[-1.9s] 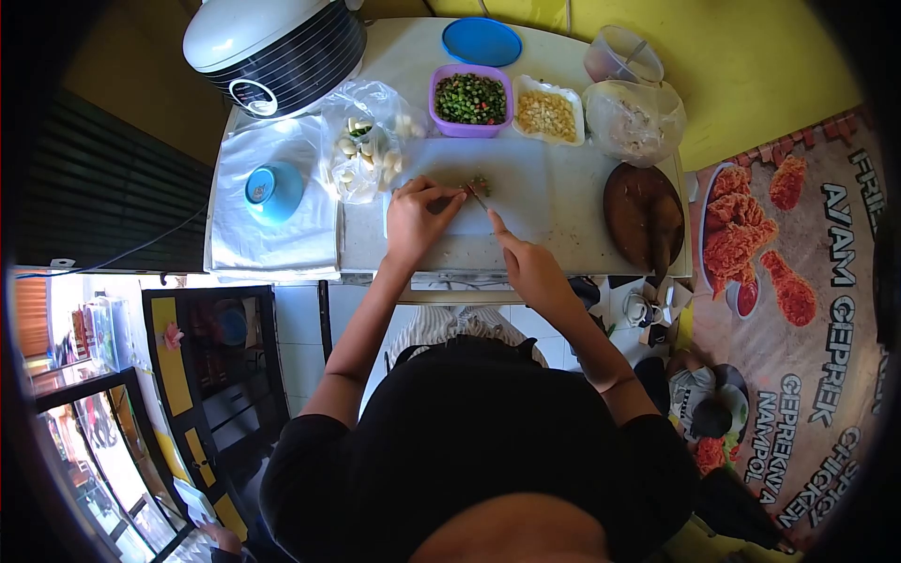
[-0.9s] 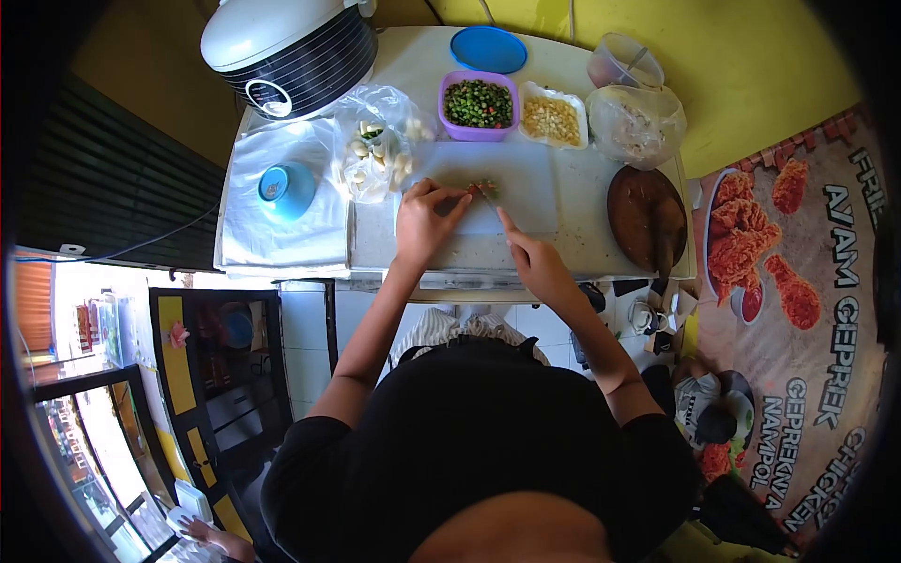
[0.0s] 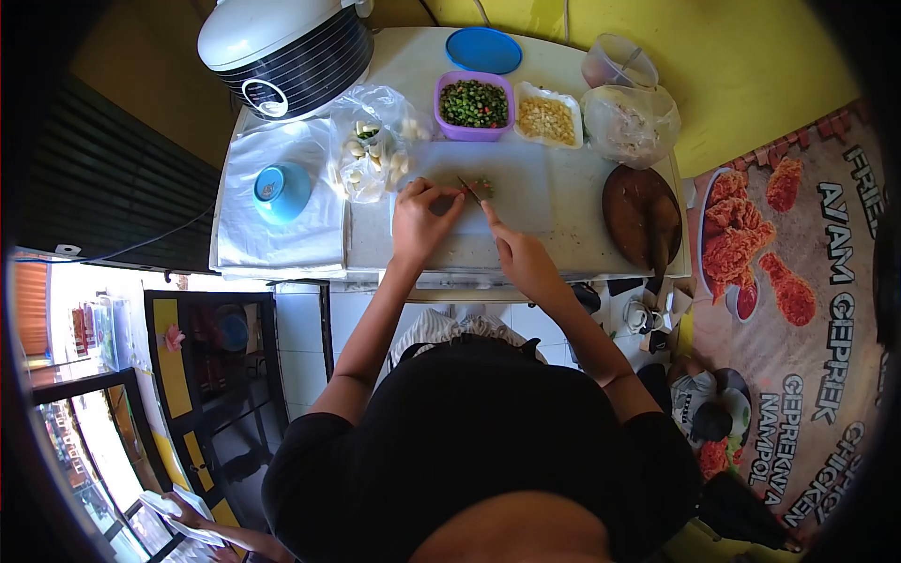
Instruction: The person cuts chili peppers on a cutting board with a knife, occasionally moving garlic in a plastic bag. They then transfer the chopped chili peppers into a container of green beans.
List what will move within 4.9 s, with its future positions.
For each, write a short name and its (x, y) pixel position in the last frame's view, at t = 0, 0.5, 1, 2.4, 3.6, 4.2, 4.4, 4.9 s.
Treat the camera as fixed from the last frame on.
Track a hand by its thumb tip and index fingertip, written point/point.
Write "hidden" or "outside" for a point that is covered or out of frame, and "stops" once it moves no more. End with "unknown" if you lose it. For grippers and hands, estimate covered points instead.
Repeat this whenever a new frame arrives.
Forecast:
small kitchen knife: (483, 205) (484, 214) (492, 209) (489, 220) (476, 207) (512, 196) (510, 199) (503, 193)
left hand: (457, 198)/(453, 190) (448, 211)/(444, 204) (464, 203)/(457, 197) (459, 203)/(454, 197) (458, 204)/(453, 200) (466, 196)/(464, 188) (461, 194)/(463, 181) (341, 131)/(340, 121)
right hand: (495, 239)/(487, 201) (498, 242)/(486, 207) (502, 240)/(494, 203) (506, 259)/(495, 217) (496, 252)/(477, 204) (518, 229)/(515, 190) (519, 236)/(514, 196) (514, 221)/(505, 183)

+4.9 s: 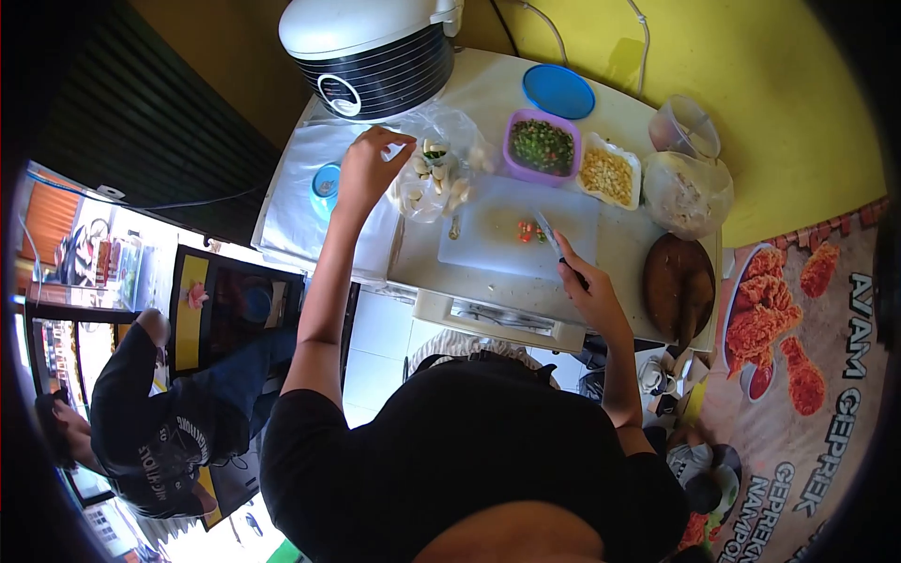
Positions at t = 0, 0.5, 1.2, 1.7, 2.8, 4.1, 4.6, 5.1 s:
small kitchen knife: (553, 242) (514, 261) (546, 251) (537, 254) (599, 231) (632, 210) (538, 253) (531, 254)
green chili pepper: hidden (434, 155) (513, 238) (516, 242) (500, 235) (516, 233) stops
left hand: (411, 147)/(412, 137) (428, 158)/(422, 151) (509, 246)/(503, 241) (511, 247)/(505, 243) (495, 242)/(491, 236) (510, 238)/(506, 233) stops
right hand: (559, 271)/(558, 232) (530, 286)/(531, 278) (550, 281)/(546, 243) (543, 292)/(540, 252) (595, 259)/(605, 220) (642, 235)/(639, 222) (542, 284)/(540, 248) (539, 291)/(534, 253)

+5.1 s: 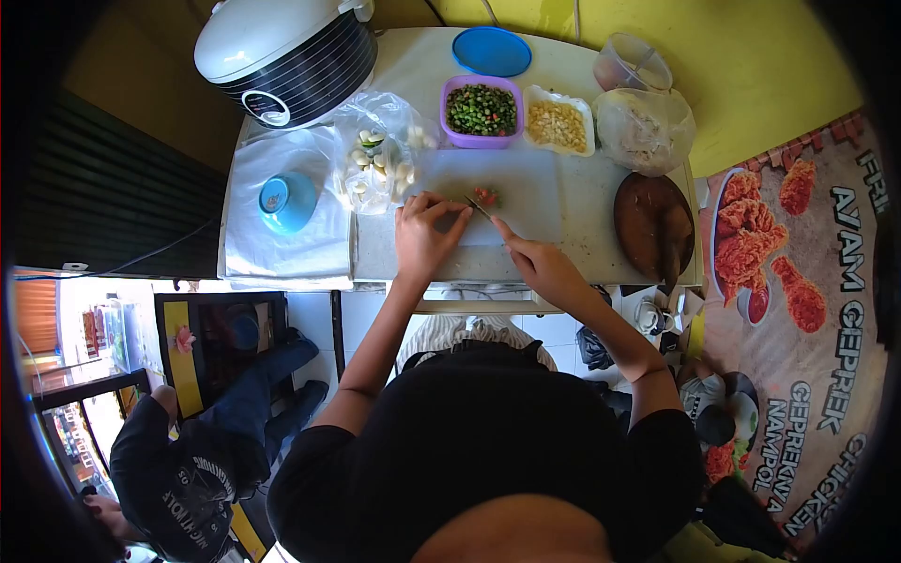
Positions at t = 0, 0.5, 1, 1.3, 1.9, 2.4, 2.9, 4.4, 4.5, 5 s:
green chili pepper: hidden hidden hidden hidden hidden (367, 145) (366, 147) (465, 209) stops
left hand: (467, 214)/(460, 208) (465, 214)/(459, 208) (464, 216)/(459, 209) (464, 215)/(459, 209) (465, 207)/(464, 194) (354, 140)/(351, 134) (357, 157)/(352, 148) (459, 217)/(455, 207) stops

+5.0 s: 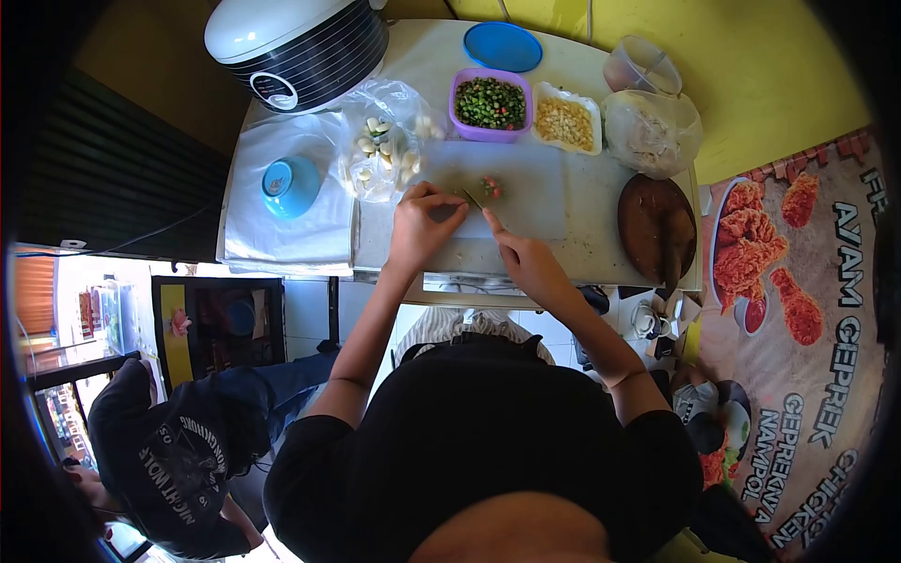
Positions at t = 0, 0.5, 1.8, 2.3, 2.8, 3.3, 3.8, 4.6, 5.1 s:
small kitchen knife: (487, 215) (485, 216) (507, 200) (489, 219) (503, 210) (496, 211) stops
green chili pepper: hidden hidden hidden (380, 134) (418, 159) (479, 200) stops
left hand: (461, 208)/(458, 201) (461, 210)/(457, 201) (358, 130)/(356, 121) (369, 142)/(366, 134) (412, 170)/(410, 160) (475, 206)/(465, 205) (468, 206)/(461, 204) stops
right hand: (498, 245)/(485, 210) (500, 249)/(487, 211) (512, 228)/(506, 188) (495, 237)/(481, 200) (509, 233)/(497, 200) (506, 245)/(499, 206) stops

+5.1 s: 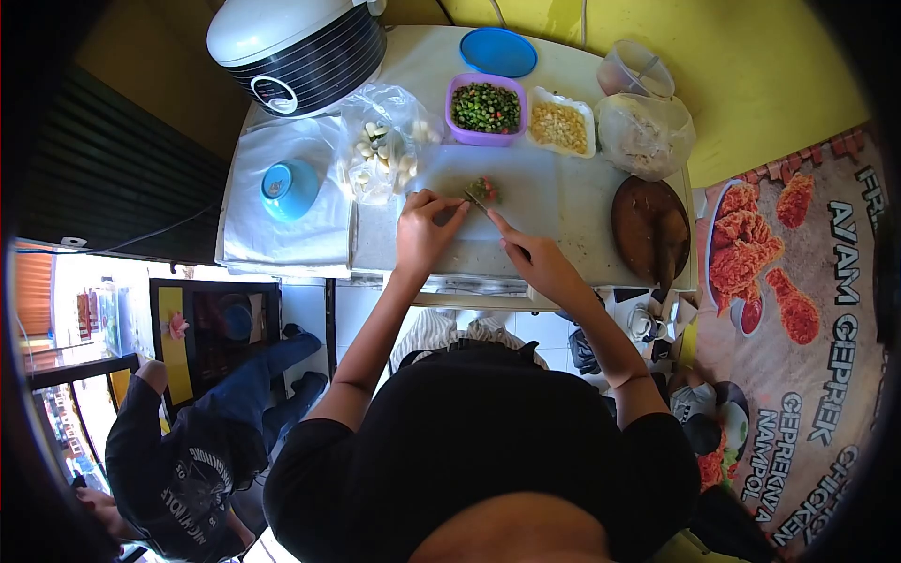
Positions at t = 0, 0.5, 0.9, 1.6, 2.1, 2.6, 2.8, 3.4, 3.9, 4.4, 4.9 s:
green chili pepper: hidden hidden hidden hidden hidden hidden hidden hidden hidden (365, 134) (464, 184)
left hand: (462, 208)/(457, 202) (464, 208)/(459, 202) (462, 207)/(458, 200) (460, 207)/(457, 199) (439, 178)/(437, 157) (376, 141)/(366, 139) (378, 151)/(375, 141) (380, 143)/(370, 140) (381, 134)/(365, 139) (354, 131)/(355, 129) (456, 188)/(461, 180)

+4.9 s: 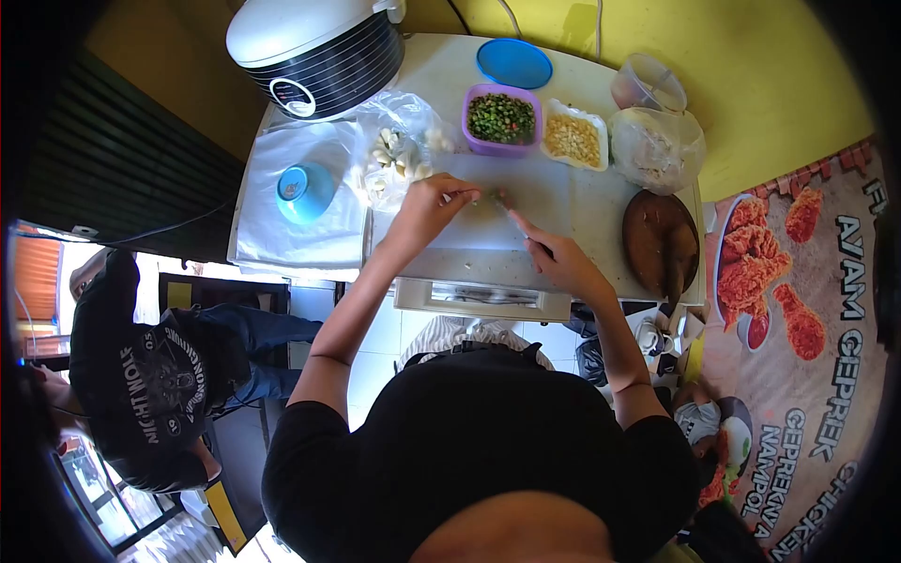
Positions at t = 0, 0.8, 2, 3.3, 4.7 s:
small kitchen knife: (515, 220) (511, 220) (506, 223) (513, 210) (494, 209)
left hand: (470, 197)/(476, 189) (478, 201)/(471, 197) (475, 205)/(473, 194) (455, 197)/(457, 182) (381, 152)/(375, 154)
right hand: (527, 246)/(513, 210) (520, 248)/(512, 208) (515, 253)/(505, 215) (521, 243)/(514, 203) (504, 233)/(493, 199)

